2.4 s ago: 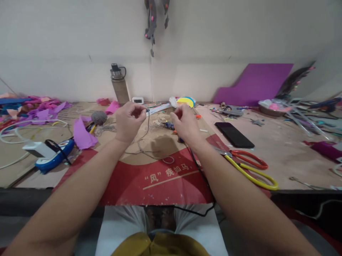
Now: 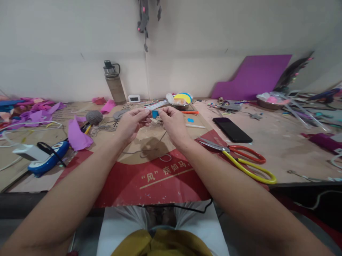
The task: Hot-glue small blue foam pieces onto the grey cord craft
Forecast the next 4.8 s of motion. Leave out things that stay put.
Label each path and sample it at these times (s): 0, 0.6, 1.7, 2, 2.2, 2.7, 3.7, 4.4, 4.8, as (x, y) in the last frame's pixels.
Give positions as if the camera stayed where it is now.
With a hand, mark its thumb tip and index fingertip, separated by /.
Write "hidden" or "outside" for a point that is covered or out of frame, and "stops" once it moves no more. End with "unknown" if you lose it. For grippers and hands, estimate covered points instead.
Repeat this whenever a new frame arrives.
grey cord with blue foam piece: (154, 114) (153, 119) (135, 110) (129, 107) (127, 103) (128, 103) (133, 106) stops
blue hot glue gun: (182, 124) (182, 124) (182, 124) (182, 124) (169, 123) (171, 120) (156, 104) stops
left hand: (150, 111)/(151, 113) (152, 117)/(152, 117) (135, 108)/(134, 109) (129, 104)/(127, 105) (126, 103)/(124, 102) (126, 102)/(126, 103) (131, 104)/(129, 105) stops
right hand: (158, 110)/(158, 114) (156, 115)/(157, 119) (152, 122)/(151, 126) (150, 129)/(153, 137) (170, 118)/(172, 124) (172, 123)/(172, 124) (156, 118)/(155, 106) stops

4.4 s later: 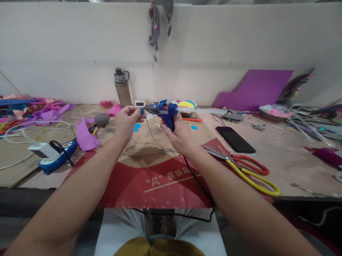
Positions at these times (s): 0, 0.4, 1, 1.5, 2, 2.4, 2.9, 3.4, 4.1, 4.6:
grey cord with blue foam piece: (142, 112) (143, 112) (142, 111) (141, 111) (144, 111) (152, 116) (157, 119) (159, 120) stops
blue hot glue gun: (166, 112) (166, 112) (167, 112) (166, 111) (175, 118) (189, 130) stops
left hand: (141, 109)/(139, 110) (142, 110)/(140, 110) (142, 109)/(139, 110) (141, 109)/(139, 109) (142, 111)/(141, 111) (149, 117)/(150, 116) (156, 118)/(155, 118) (159, 118)/(159, 119) stops
right hand: (163, 124)/(163, 111) (163, 124)/(162, 112) (163, 124)/(162, 113) (163, 124)/(162, 111) (172, 126)/(171, 126) (168, 121)/(171, 120) (160, 120)/(163, 120) (162, 119)/(164, 122) stops

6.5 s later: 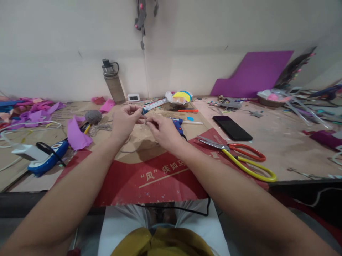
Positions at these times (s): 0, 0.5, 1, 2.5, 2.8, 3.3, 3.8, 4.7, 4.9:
grey cord with blue foam piece: (144, 112) (128, 102) (131, 101) (134, 103) stops
blue hot glue gun: (178, 124) (164, 121) hidden (155, 103) stops
left hand: (143, 109)/(143, 111) (129, 100)/(128, 101) (127, 100)/(128, 101) (130, 101)/(131, 102) stops
right hand: (149, 122)/(147, 127) (161, 116)/(165, 125) unknown

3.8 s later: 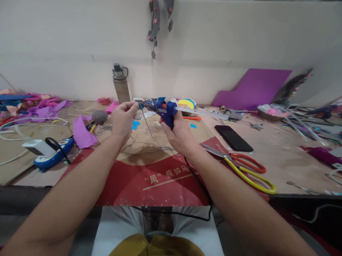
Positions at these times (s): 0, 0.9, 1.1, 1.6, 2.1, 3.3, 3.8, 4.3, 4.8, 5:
grey cord with blue foam piece: (141, 106) (141, 106) (142, 107) (139, 105) (149, 112) (157, 116) (157, 116) (158, 117) (160, 120) (158, 121)
blue hot glue gun: (166, 109) (166, 109) (166, 109) (171, 106) (181, 122) (189, 129) stops
left hand: (139, 103)/(139, 105) (139, 104)/(138, 105) (140, 104)/(139, 106) (137, 103)/(136, 105) (146, 110)/(146, 110) (156, 114)/(155, 115) (156, 114)/(155, 116) (158, 115)/(155, 117) (161, 117)/(160, 118) (160, 119)/(158, 121)
right hand: (163, 123)/(161, 109) (163, 122)/(162, 106) (163, 122)/(162, 107) (166, 120)/(164, 112) (179, 125)/(182, 127) (159, 116)/(161, 119) (159, 115)/(161, 121) (160, 116)/(161, 116) (161, 118)/(163, 122) (160, 119)/(161, 124)

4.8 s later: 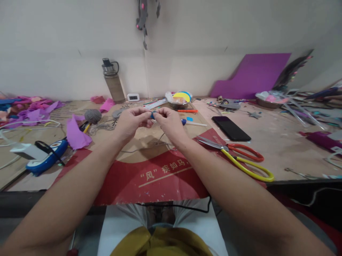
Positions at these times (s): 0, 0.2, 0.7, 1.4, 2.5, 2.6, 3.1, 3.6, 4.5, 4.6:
grey cord with blue foam piece: (152, 115) (151, 117) (149, 117) (151, 118) (71, 89) (90, 91) (105, 93) (107, 94) (132, 104) (133, 105)
blue hot glue gun: (183, 122) (183, 122) (183, 122) (183, 122) (183, 122) (183, 122) (172, 122) (172, 107) (156, 103) (156, 103)
left hand: (153, 113)/(152, 114) (152, 115)/(151, 117) (151, 114)/(148, 118) (152, 115)/(149, 118) (73, 90)/(70, 89) (91, 93)/(88, 92) (104, 94)/(103, 95) (108, 91)/(107, 97) (131, 103)/(131, 104) (132, 103)/(131, 104)
right hand: (153, 113)/(156, 118) (152, 115)/(154, 119) (151, 117)/(152, 119) (153, 116)/(155, 120) (152, 114)/(150, 122) (144, 139)/(142, 144) (175, 130)/(178, 129) (171, 117)/(172, 109) (153, 117)/(152, 109) (153, 116)/(152, 107)

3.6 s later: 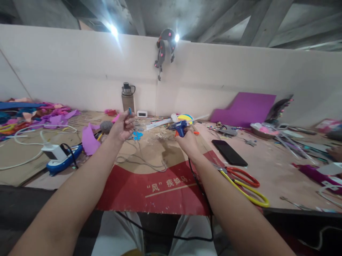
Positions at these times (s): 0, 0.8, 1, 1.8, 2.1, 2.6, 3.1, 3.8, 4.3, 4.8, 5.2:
grey cord with blue foam piece: (130, 111) (148, 121) (148, 121) (150, 123) (150, 123) (150, 123) (150, 123) (150, 123) (149, 122) (147, 121) (151, 124)
blue hot glue gun: (180, 127) (170, 123) (171, 123) (170, 124) (170, 124) (169, 125) (171, 124) (171, 124) (170, 124) (177, 120) (179, 136)
left hand: (131, 109)/(130, 113) (147, 119)/(146, 121) (148, 120)/(146, 121) (149, 121)/(148, 122) (149, 121)/(147, 122) (149, 120)/(147, 122) (148, 121)/(148, 122) (148, 121)/(147, 122) (148, 121)/(147, 123) (146, 120)/(144, 121) (150, 123)/(149, 124)
right hand: (178, 135)/(179, 128) (165, 133)/(164, 127) (165, 133)/(164, 125) (165, 134)/(164, 124) (166, 134)/(165, 124) (165, 135)/(164, 126) (166, 134)/(164, 126) (166, 134)/(164, 124) (166, 135)/(164, 126) (172, 129)/(172, 125) (177, 137)/(183, 138)

